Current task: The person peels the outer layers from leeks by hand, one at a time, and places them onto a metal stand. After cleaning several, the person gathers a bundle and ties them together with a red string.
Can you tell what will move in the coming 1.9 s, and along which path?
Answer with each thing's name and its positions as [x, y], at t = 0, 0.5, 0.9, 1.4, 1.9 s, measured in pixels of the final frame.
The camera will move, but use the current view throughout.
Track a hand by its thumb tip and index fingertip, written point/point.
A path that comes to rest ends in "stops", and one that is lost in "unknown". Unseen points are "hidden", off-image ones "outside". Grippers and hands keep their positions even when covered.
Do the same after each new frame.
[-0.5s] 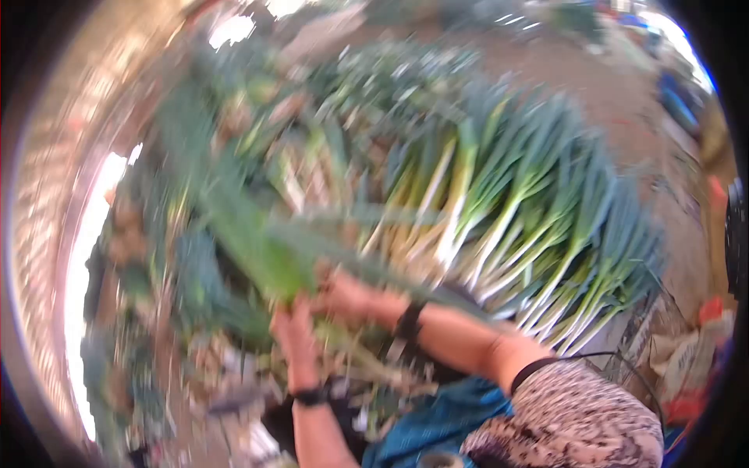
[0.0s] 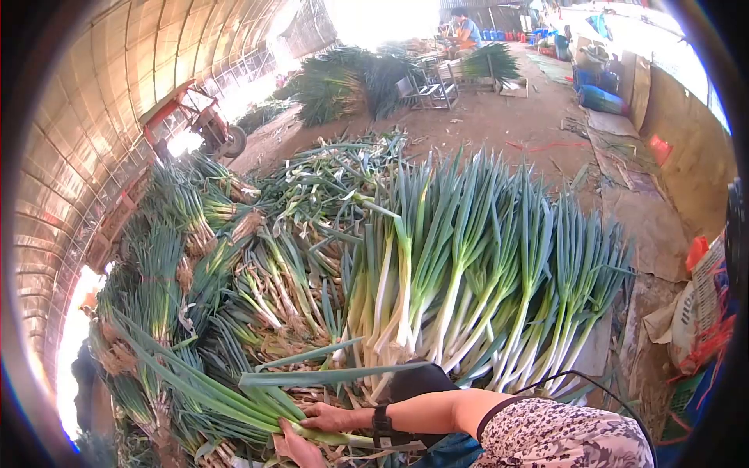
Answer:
leek with long green leaves: [267, 412] [264, 426] [293, 433] [291, 403] [300, 394]
left hand: [291, 421]/[289, 420] [275, 425]/[273, 419] [293, 438]/[291, 428] [288, 406]/[289, 394] [334, 413]/[327, 409]
right hand: [300, 424]/[302, 425] [303, 426]/[302, 429] [320, 448]/[319, 450] [304, 414]/[308, 408] [306, 405]/[312, 394]

